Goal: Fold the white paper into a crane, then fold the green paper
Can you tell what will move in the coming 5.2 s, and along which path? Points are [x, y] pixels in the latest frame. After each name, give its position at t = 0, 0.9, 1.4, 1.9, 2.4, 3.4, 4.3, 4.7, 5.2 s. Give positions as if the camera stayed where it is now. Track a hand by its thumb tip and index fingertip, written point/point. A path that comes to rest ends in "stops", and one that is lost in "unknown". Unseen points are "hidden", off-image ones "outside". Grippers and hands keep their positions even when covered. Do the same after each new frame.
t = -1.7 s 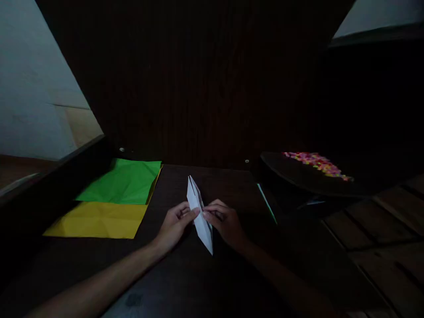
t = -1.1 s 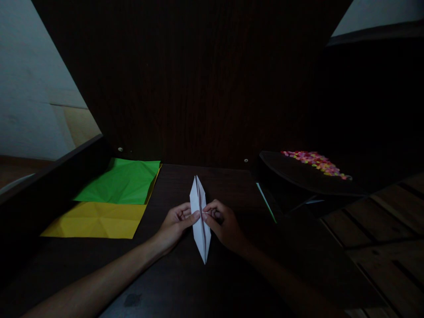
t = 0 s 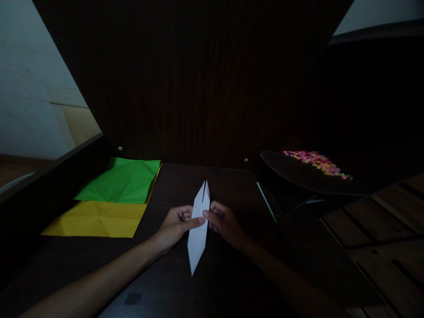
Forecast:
left hand: [206, 220]/[205, 219] [208, 225]/[207, 220] [210, 226]/[203, 228] [209, 226]/[200, 227] [206, 223]/[199, 224] [206, 217]/[206, 221] [205, 215]/[205, 223] [204, 215]/[205, 224] [206, 218]/[206, 227]
right hand: [203, 213]/[209, 218] [203, 214]/[206, 217] [205, 208]/[206, 215] [206, 209]/[206, 215] [206, 209]/[207, 213] [207, 207]/[206, 211] [205, 208]/[209, 215] [206, 209]/[209, 215] [209, 205]/[215, 207]

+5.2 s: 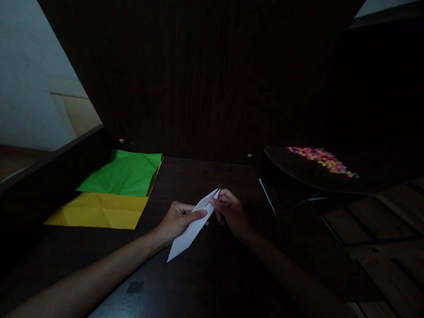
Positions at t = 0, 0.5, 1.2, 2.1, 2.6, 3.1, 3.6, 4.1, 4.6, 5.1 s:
white folded origami paper: [193, 224] [192, 227] [190, 232] [190, 233] [189, 240] [191, 251] [193, 253] [199, 247] [201, 246] [203, 227]
left hand: [207, 212]/[208, 222] [209, 213]/[208, 218] [210, 214]/[209, 221] [206, 212]/[206, 220] [207, 217]/[202, 226] [212, 222]/[204, 227] [214, 224]/[205, 229] [214, 228]/[208, 232] [213, 231]/[208, 231] [209, 217]/[208, 214]
right hand: [211, 199]/[216, 202] [210, 201]/[215, 210] [211, 200]/[212, 213] [207, 206]/[211, 213] [211, 197]/[214, 218] [208, 202]/[212, 213] [205, 208]/[210, 215] [213, 197]/[218, 213] [212, 196]/[218, 211] [205, 206]/[210, 216]

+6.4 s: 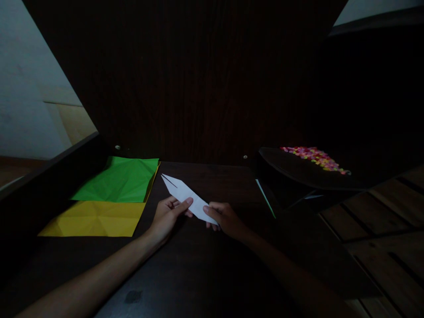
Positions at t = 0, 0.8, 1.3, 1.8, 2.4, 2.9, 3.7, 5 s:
white folded origami paper: [190, 200] [188, 207] [191, 212] [188, 207] [185, 201] [190, 206] [202, 209] [202, 205]
left hand: [195, 201]/[194, 203] [197, 203]/[195, 208] [200, 209]/[198, 211] [197, 204]/[194, 209] [196, 201]/[193, 203] [202, 217]/[198, 208] [202, 212]/[201, 213] [203, 215]/[199, 199]
right hand: [202, 207]/[206, 221] [203, 207]/[204, 219] [203, 211]/[209, 221] [201, 214]/[203, 219] [206, 206]/[205, 211] [205, 208]/[207, 217] [204, 208]/[211, 221] [204, 211]/[206, 209]

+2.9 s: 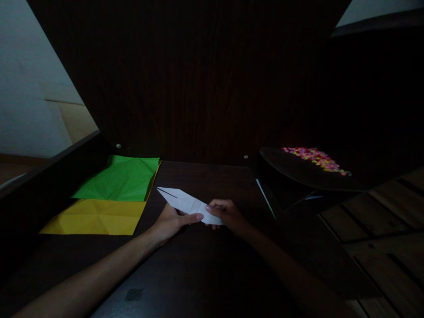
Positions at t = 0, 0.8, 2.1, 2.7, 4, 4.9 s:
white folded origami paper: [190, 206] [202, 209] [202, 204] [204, 204] [205, 208] [205, 211]
left hand: [203, 216]/[198, 208] [202, 211]/[201, 212] [203, 215]/[200, 198] [204, 218]/[201, 200] [199, 213]/[200, 204] [200, 212]/[200, 205]
right hand: [205, 207]/[207, 216] [204, 208]/[211, 221] [204, 211]/[206, 209] [207, 203]/[208, 205] [211, 201]/[210, 192] [212, 204]/[209, 203]

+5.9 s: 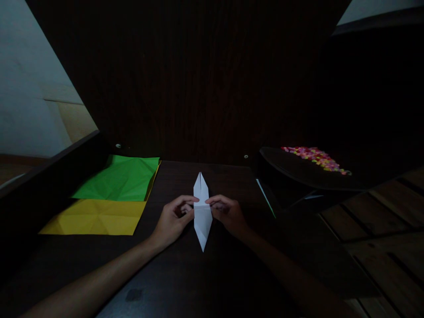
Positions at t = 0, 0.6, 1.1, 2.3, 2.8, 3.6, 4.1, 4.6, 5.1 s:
white folded origami paper: [202, 211] [202, 215] [204, 213] [201, 221] [198, 225] [198, 227] [199, 227] [201, 223] [204, 220]
left hand: [199, 210]/[198, 203] [200, 209]/[198, 202] [200, 209]/[195, 207] [199, 207]/[200, 194] [199, 208]/[200, 197] [199, 206]/[198, 196] [199, 206]/[198, 196] [201, 207]/[198, 193] [203, 214]/[202, 203]
right hand: [209, 209]/[207, 205] [206, 207]/[208, 209] [207, 206]/[209, 208] [205, 207]/[203, 214] [205, 206]/[205, 219] [204, 208]/[206, 222] [204, 208]/[204, 220] [209, 202]/[207, 214] [212, 198]/[209, 208]

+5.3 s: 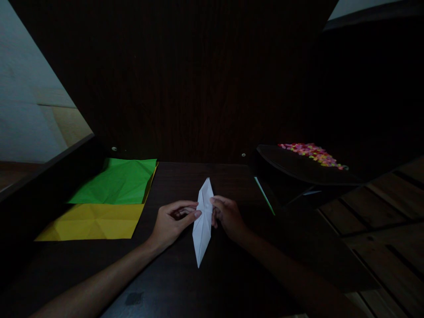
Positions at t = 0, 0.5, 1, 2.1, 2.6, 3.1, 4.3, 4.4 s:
white folded origami paper: [203, 222] [203, 225] [207, 225] [204, 221] [202, 220] [200, 225] [209, 237] [208, 233]
left hand: [201, 215]/[199, 206] [199, 215]/[199, 202] [199, 216]/[199, 210] [200, 213]/[200, 205] [201, 212]/[201, 198] [199, 209]/[198, 195] [203, 213]/[199, 221] [201, 210]/[197, 219]
right hand: [210, 198]/[209, 208] [208, 200]/[206, 208] [208, 201]/[206, 207] [210, 198]/[207, 206] [209, 200]/[208, 212] [206, 204]/[206, 217] [203, 212]/[207, 224] [201, 213]/[205, 226]

